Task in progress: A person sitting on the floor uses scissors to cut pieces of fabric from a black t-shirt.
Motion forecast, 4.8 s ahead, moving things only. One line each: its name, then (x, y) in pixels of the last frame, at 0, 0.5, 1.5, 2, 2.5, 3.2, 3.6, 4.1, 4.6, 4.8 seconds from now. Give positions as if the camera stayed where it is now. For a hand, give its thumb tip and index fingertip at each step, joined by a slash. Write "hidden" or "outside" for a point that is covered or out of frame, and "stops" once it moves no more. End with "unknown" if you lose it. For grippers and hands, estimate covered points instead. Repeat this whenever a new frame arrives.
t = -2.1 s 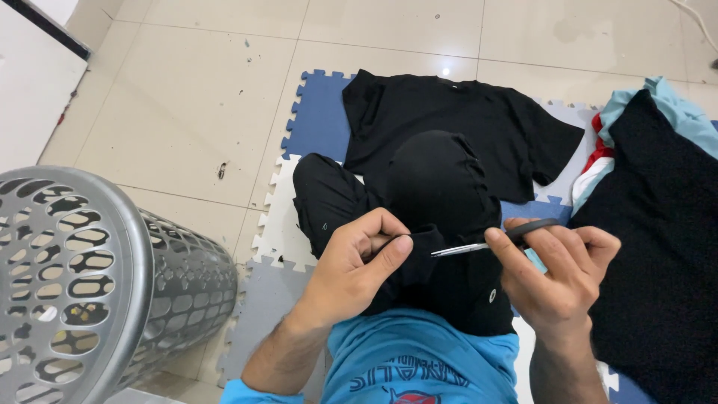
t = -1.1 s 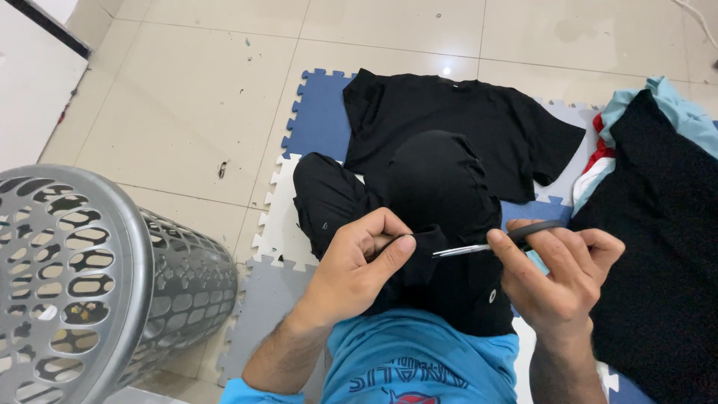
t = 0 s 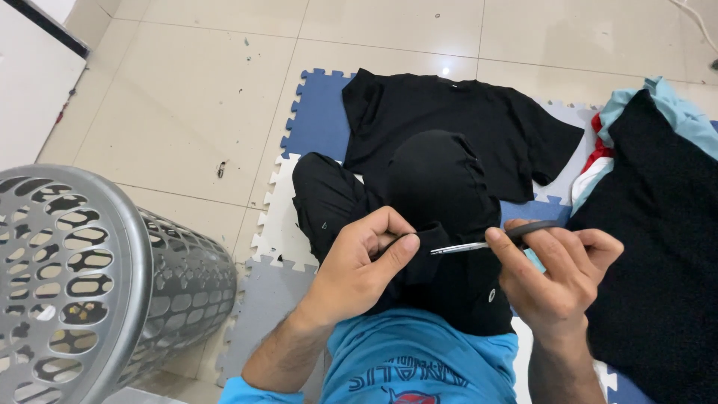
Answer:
scissors with dark handles: (489, 244) (489, 243) (488, 243) (491, 242) (491, 241) (489, 241) (497, 246) (474, 246) (493, 225) (493, 223)
black fabric piece: (424, 252) (423, 253) (424, 253) (425, 252) (426, 252) (427, 252) (428, 248) (438, 256) (439, 253) (443, 252)
left hand: (415, 245)/(415, 247) (415, 242)/(417, 245) (415, 242)/(418, 245) (416, 241)/(418, 245) (418, 240)/(419, 243) (421, 240)/(422, 244) (416, 235)/(417, 235) (430, 243)/(429, 238) (424, 265)/(436, 260) (430, 255)/(436, 263)
right hand: (505, 226)/(490, 229) (504, 225)/(490, 226) (505, 225)/(490, 227) (508, 226)/(490, 226) (508, 226)/(491, 226) (507, 223)/(491, 225) (501, 235)/(496, 233) (449, 264)/(464, 230) (460, 253)/(479, 211) (460, 251)/(480, 209)

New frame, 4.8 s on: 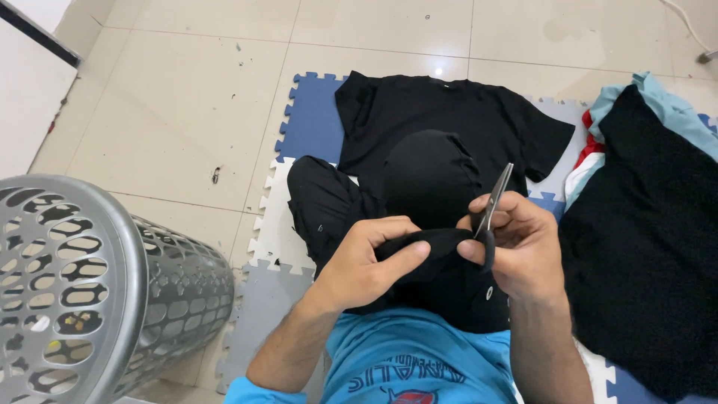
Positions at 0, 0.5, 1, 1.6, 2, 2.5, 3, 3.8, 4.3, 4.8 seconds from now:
scissors with dark handles: (486, 220) (494, 217) (494, 246) (492, 240) (492, 238) (493, 238) (492, 235) (492, 233) (488, 233) (482, 233)
black fabric piece: (438, 250) (436, 251) (419, 246) (421, 246) (422, 245) (422, 245) (424, 244) (423, 241) (424, 239) (432, 252)
left hand: (424, 253)/(430, 261) (422, 237)/(420, 250) (405, 242)/(400, 246) (412, 250)/(406, 254) (413, 250)/(408, 255) (411, 247)/(407, 252) (416, 249)/(411, 254) (415, 246)/(409, 250) (414, 240)/(410, 246) (417, 228)/(415, 258)
right hand: (454, 249)/(472, 207) (459, 246)/(480, 204) (506, 250)/(496, 232) (503, 232)/(492, 229) (504, 227)/(493, 226) (507, 227)/(494, 223) (503, 222)/(494, 222) (504, 221)/(492, 220) (501, 222)/(488, 219) (457, 255)/(466, 211)

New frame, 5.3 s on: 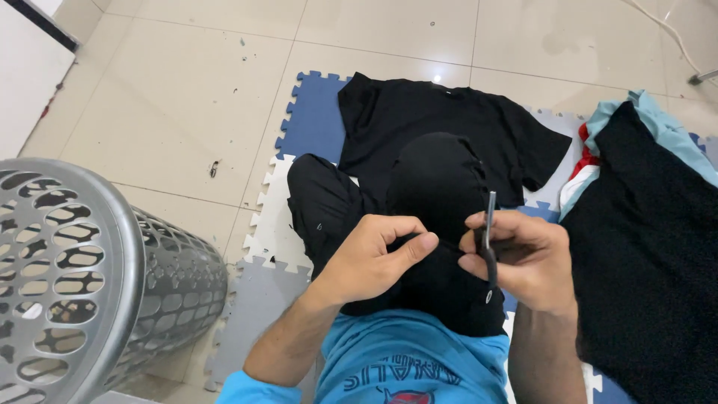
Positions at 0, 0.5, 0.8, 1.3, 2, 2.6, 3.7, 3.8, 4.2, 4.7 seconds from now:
scissors with dark handles: (488, 241) (503, 229) (500, 233) (499, 253) (497, 243) (498, 241) (487, 236) (508, 230) (566, 225) (556, 232)
black fabric piece: (442, 260) (448, 260) (443, 255) (435, 246) (437, 246) (437, 246) (446, 255) (452, 256) (452, 247) (452, 254)
left hand: (435, 237)/(427, 264) (438, 238)/(429, 266) (430, 235)/(429, 248) (421, 236)/(416, 244) (425, 239)/(421, 246) (429, 237)/(423, 245) (439, 239)/(438, 249) (441, 245)/(439, 253) (399, 250)/(395, 256) (416, 249)/(415, 257)
right hand: (460, 261)/(470, 220) (472, 254)/(486, 214) (473, 243)/(491, 207) (514, 253)/(501, 236) (512, 233)/(499, 229) (512, 226)/(500, 227) (459, 266)/(478, 212) (473, 261)/(495, 214) (533, 249)/(557, 203) (520, 249)/(555, 204)

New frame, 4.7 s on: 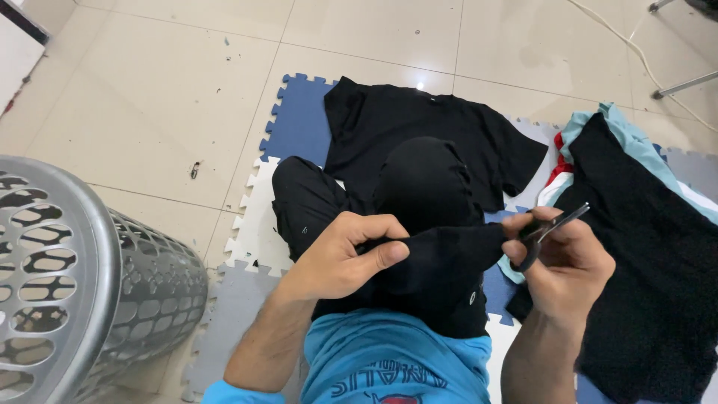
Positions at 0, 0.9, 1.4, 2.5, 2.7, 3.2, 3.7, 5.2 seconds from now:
scissors with dark handles: (541, 235) (453, 247) (563, 225) (523, 223) (547, 223) (496, 238) (475, 221) (503, 195)
black fabric piece: (442, 257) (434, 261) (437, 252) (424, 251) (431, 251) (424, 242) (409, 243) (440, 225)
left hand: (408, 252)/(407, 260) (428, 259)/(428, 262) (374, 245)/(368, 253) (388, 251)/(383, 257) (373, 242)/(363, 253) (383, 246)/(375, 258) (391, 212)/(397, 234) (426, 239)/(431, 222)
right hand: (507, 252)/(540, 208) (440, 271)/(446, 219) (528, 257)/(545, 212) (486, 252)/(507, 210) (507, 254)/(529, 211) (469, 263)/(481, 217) (443, 243)/(458, 208) (468, 219)/(489, 182)

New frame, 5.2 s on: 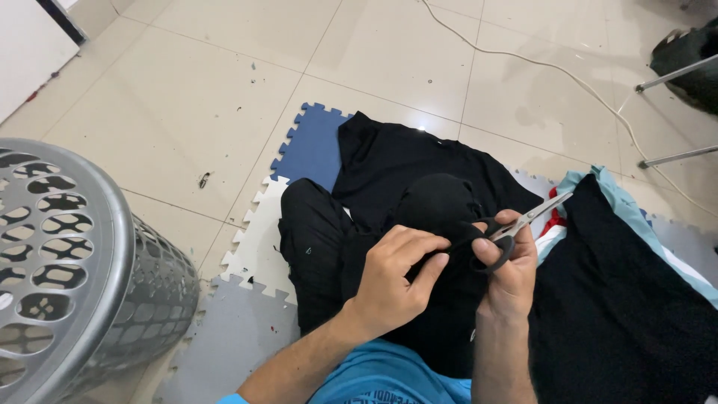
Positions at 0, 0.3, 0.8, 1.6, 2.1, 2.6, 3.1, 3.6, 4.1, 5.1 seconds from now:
scissors with dark handles: (514, 228) (510, 227) (474, 212) (352, 190) (326, 206) (390, 216) (472, 220) (539, 232) (452, 238) (493, 234)
black fabric piece: (454, 249) (452, 249) (416, 246) (312, 247) (292, 272) (338, 264) (390, 265) (419, 258) (392, 259) (403, 259)
left hand: (442, 260)/(449, 244) (437, 257)/(443, 247) (397, 247)/(403, 248) (286, 254)/(291, 264) (196, 269)/(167, 231) (316, 257)/(317, 264) (354, 276)/(353, 285) (357, 255)/(351, 265) (380, 268)/(373, 272) (374, 261)/(379, 259)
right hand: (480, 247)/(500, 215) (477, 243)/(497, 214) (436, 231)/(461, 202) (327, 221)/(341, 187) (311, 242)/(310, 201) (372, 254)/(373, 209) (434, 256)/(455, 210) (492, 264)/(515, 218) (415, 261)/(439, 227) (444, 258)/(481, 206)

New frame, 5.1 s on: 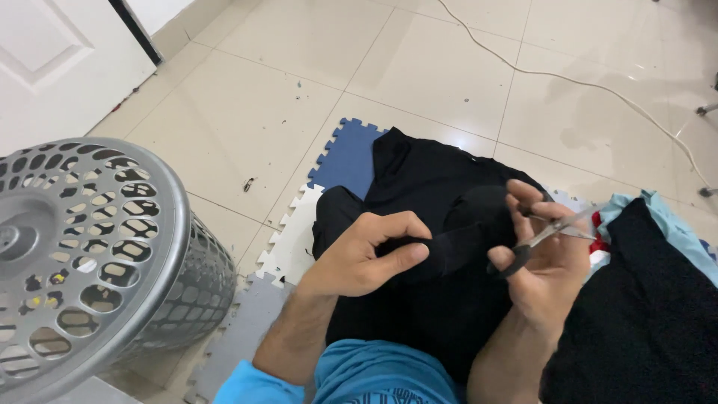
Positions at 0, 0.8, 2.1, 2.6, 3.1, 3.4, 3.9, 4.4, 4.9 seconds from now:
scissors with dark handles: (541, 236) (557, 245) (564, 257) (565, 258) (540, 248) (550, 269) (540, 290) (515, 284) (510, 279)
black fabric piece: (451, 254) (456, 268) (454, 256) (463, 271) (448, 259) (446, 266) (451, 272) stops
left hand: (424, 254)/(428, 252) (409, 262)/(400, 256) (423, 242)/(414, 228) (439, 261)/(445, 244) (412, 237)/(415, 242) (409, 244)/(410, 252) (421, 251)/(422, 260) (429, 251)/(429, 257) (432, 255)/(433, 259)
right hand: (490, 258)/(529, 208) (512, 277)/(536, 232) (509, 281)/(542, 239) (509, 281)/(545, 239) (496, 264)/(525, 228) (522, 269)/(568, 234) (522, 314)/(545, 282) (529, 321)/(523, 276) (531, 312)/(520, 271)

